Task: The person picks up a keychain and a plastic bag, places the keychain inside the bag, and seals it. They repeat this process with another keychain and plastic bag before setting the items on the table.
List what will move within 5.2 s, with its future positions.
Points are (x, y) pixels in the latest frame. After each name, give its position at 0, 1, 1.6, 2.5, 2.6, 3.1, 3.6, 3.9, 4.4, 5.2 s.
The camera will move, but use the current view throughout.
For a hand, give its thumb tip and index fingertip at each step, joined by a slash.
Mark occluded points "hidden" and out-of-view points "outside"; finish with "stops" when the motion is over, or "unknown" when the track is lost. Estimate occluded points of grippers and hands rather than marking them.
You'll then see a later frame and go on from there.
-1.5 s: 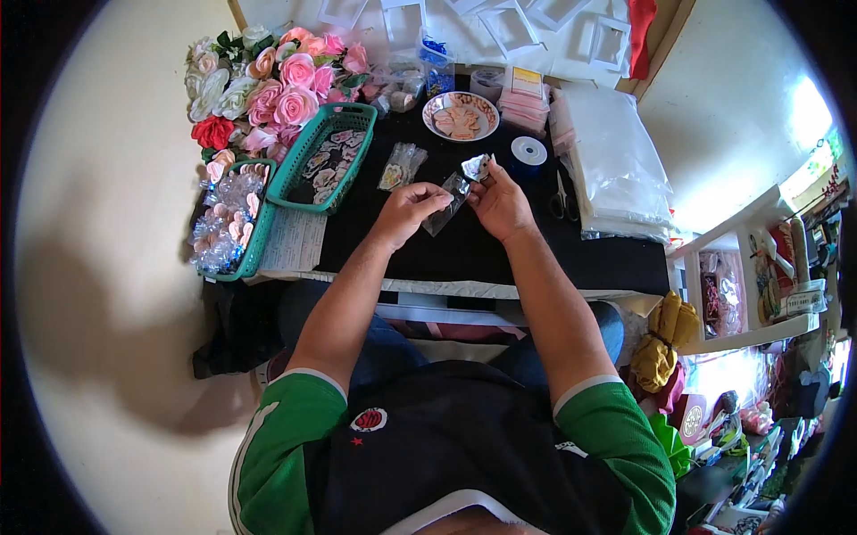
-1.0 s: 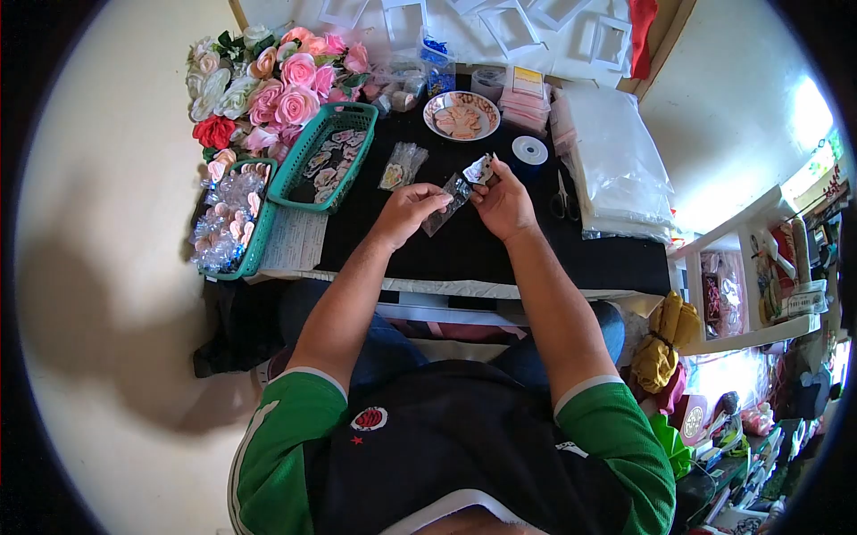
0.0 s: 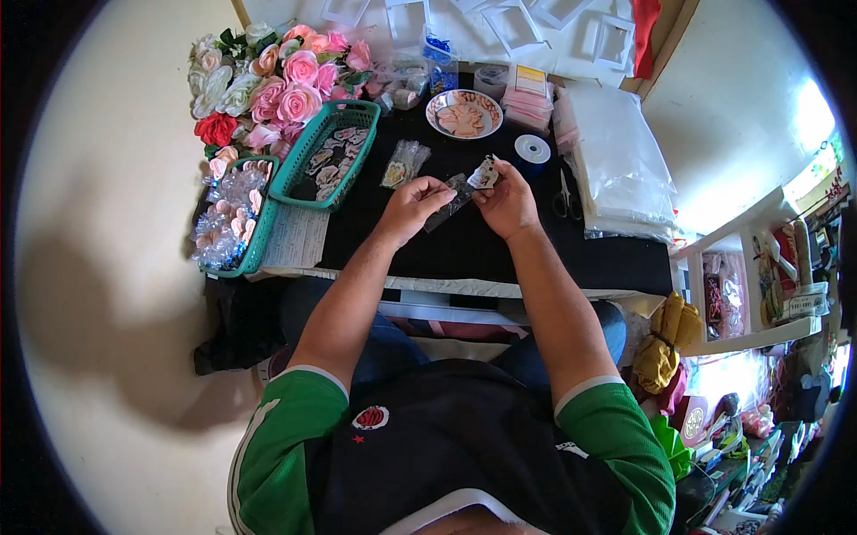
flat white printed keychain: (483, 174) (484, 174) (484, 175) (478, 178) (478, 178) (461, 180) (453, 185) stops
right hand: (499, 161)/(491, 163) (499, 161)/(494, 163) (501, 160)/(491, 162) (490, 162)/(488, 166) (491, 163)/(487, 165) (476, 167)/(477, 171) (463, 177)/(465, 178) (470, 172)/(467, 173) stops

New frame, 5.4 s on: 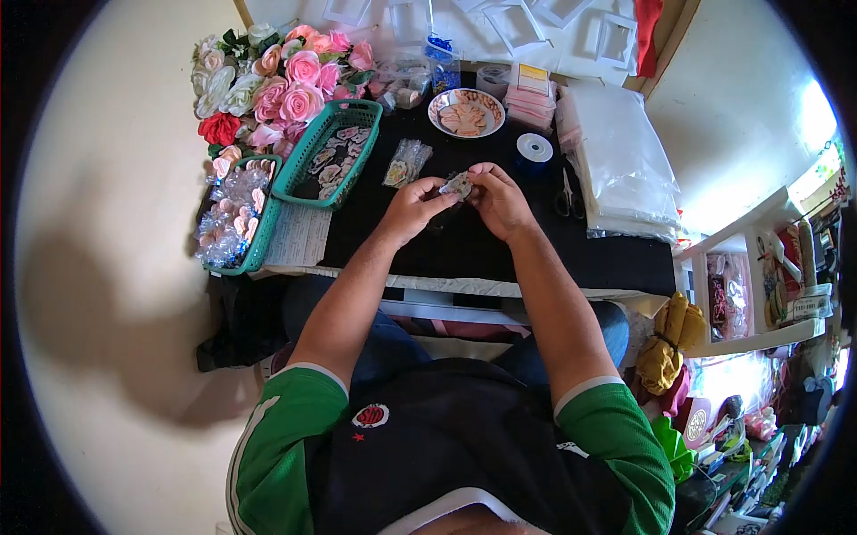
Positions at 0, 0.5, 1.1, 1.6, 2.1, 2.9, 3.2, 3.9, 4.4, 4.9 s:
flat white printed keychain: (457, 186) (459, 187) (456, 187) (450, 188) (444, 197) (441, 203) (442, 203) (437, 205) (437, 201) (399, 172)
small clear plastic bag: (445, 210) (447, 210) (445, 209) (442, 206) (440, 205) (441, 205) (442, 203) (440, 204) (445, 194) (409, 161)
left hand: (456, 199)/(455, 194) (454, 194)/(450, 186) (455, 192)/(452, 185) (449, 188)/(446, 181) (444, 183)/(443, 174) (443, 192)/(444, 170) (445, 190)/(444, 170) (436, 190)/(444, 166) (437, 190)/(441, 169) (400, 166)/(399, 154)
right hand: (474, 172)/(475, 170) (476, 171)/(472, 168) (469, 173)/(469, 172) (467, 171)/(464, 176) (458, 180)/(455, 185) (453, 184)/(449, 188) (458, 179)/(455, 185) (460, 185)/(450, 189) (484, 165)/(473, 172) (485, 161)/(473, 170)

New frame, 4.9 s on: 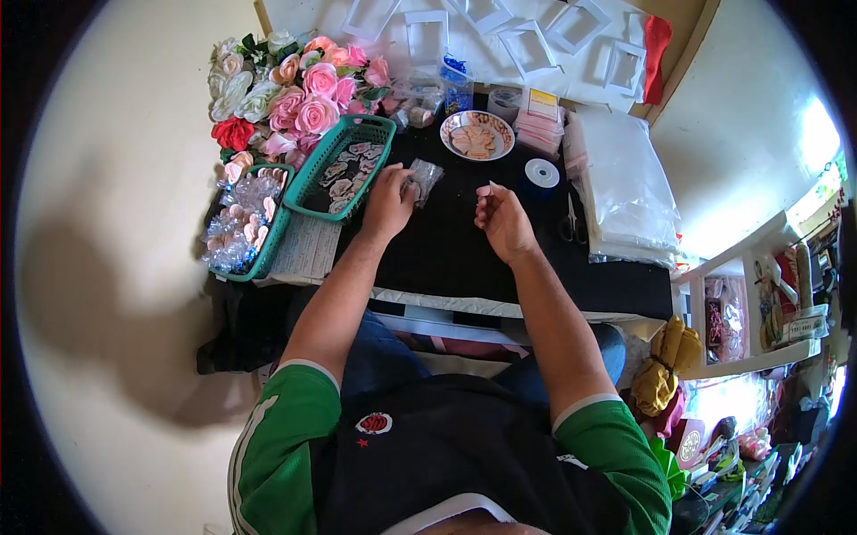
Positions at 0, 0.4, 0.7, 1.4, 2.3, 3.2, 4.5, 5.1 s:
left hand: (411, 185)/(411, 174) (421, 189)/(408, 177) (416, 184)/(405, 173) (409, 182)/(403, 175) (408, 180)/(401, 165) (414, 181)/(404, 170) (426, 194)/(414, 170) (452, 362)/(449, 346)
right hand: (495, 185)/(482, 193) (495, 186)/(482, 195) (495, 186)/(482, 195) (432, 203)/(437, 196) (424, 191)/(427, 181) (423, 192)/(429, 176) (442, 196)/(440, 188) (491, 358)/(504, 345)

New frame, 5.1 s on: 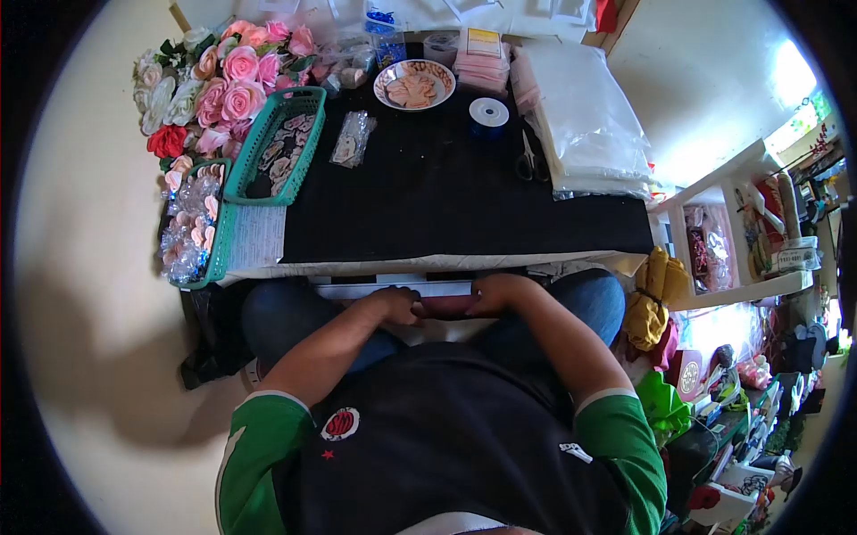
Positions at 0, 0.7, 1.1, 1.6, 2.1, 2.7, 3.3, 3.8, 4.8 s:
left hand: (426, 325)/(422, 308) (403, 258)/(401, 255) (404, 241)/(400, 245) (399, 228)/(394, 237) (401, 268)/(395, 274) (302, 247)/(313, 244) (302, 239)/(315, 234) (300, 238)/(315, 231) (303, 314)/(307, 316)
right hand: (466, 315)/(478, 299) (449, 269)/(458, 262) (442, 282)/(450, 275) (446, 168)/(438, 187) (446, 219)/(461, 206) (616, 228)/(624, 236) (615, 218)/(601, 225) (617, 217)/(604, 222) (607, 232)/(611, 225)

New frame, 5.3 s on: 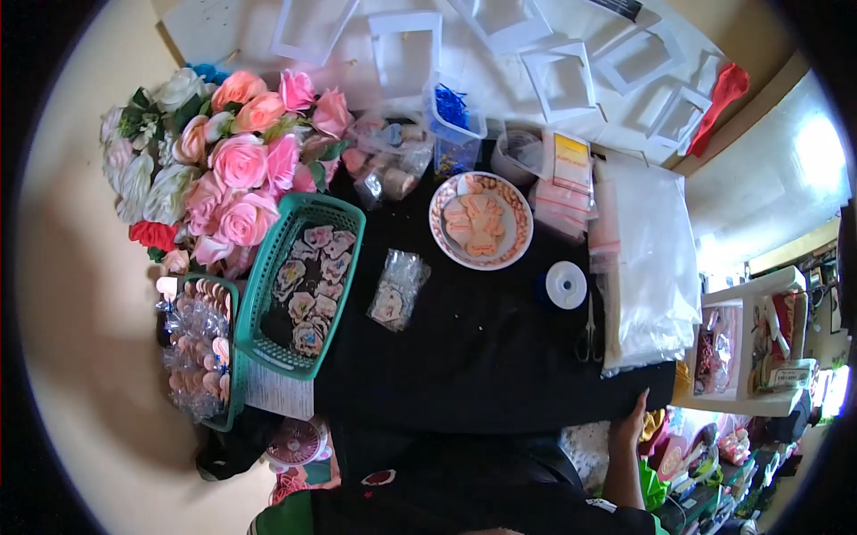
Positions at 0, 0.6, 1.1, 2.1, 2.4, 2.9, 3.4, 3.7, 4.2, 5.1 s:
flat white printed keychain: hidden hidden hidden hidden hidden hidden (292, 281) (289, 289) (292, 291) (473, 347)
small clear plastic bag: hidden hidden hidden hidden hidden hidden (675, 297) (671, 326) (545, 364) (480, 353)
left hand: (342, 353)/(344, 353) (333, 387)/(334, 382) (351, 360)/(350, 352) (320, 444)/(314, 430) (437, 469)/(431, 455) (372, 343)/(360, 329) (303, 310)/(291, 290) (295, 303)/(282, 290) (298, 295)/(289, 287) (474, 355)/(466, 332)
right hand: (646, 395)/(636, 384) (643, 392)/(632, 383) (644, 394)/(633, 381) (654, 399)/(672, 412) (656, 350)/(662, 343) (642, 294)/(651, 286) (658, 307)/(661, 303) (659, 339)/(660, 341) (573, 370)/(601, 337) (490, 340)/(486, 331)

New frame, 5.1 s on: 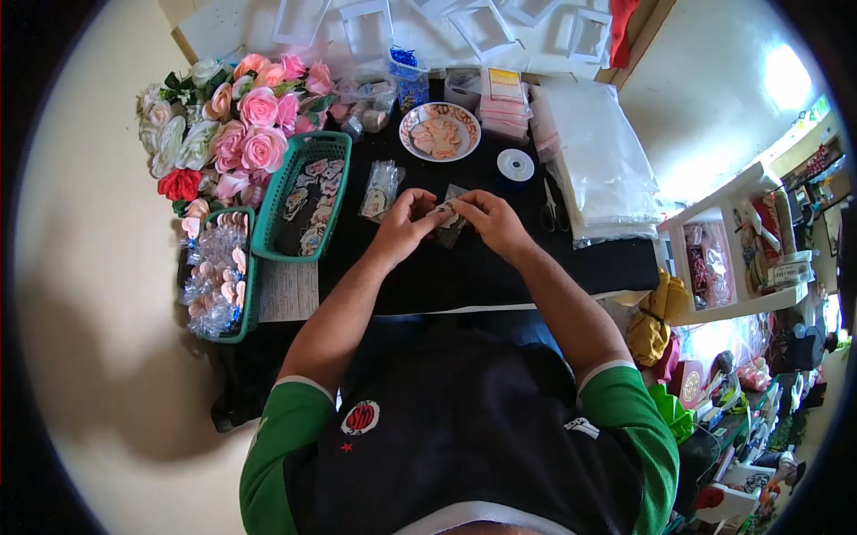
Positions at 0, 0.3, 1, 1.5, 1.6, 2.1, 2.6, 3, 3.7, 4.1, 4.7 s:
flat white printed keychain: (445, 214) (442, 223) (458, 220) (453, 229) (456, 227) (454, 235) (462, 236) (458, 226) (464, 207) (465, 210) (460, 215)
small clear plastic bag: (451, 218) (444, 221) (436, 206) (429, 199) (431, 202) (431, 216) (435, 224) (440, 246) (431, 240) stops
left hand: (444, 213)/(437, 203) (432, 205)/(434, 195) (420, 201)/(423, 185) (419, 201)/(409, 179) (426, 206)/(418, 184) (428, 207)/(428, 205) (413, 200)/(426, 202) (442, 232)/(446, 217) (434, 223)/(434, 220) stops
right hand: (457, 204)/(455, 205) (455, 212)/(451, 213) (471, 202)/(463, 206) (465, 212)/(459, 214) (464, 212)/(460, 213) (463, 215)/(460, 218) (466, 216)/(460, 218) (469, 207)/(465, 212) (478, 195)/(472, 198) (476, 198)/(471, 203) (470, 203)/(467, 205)

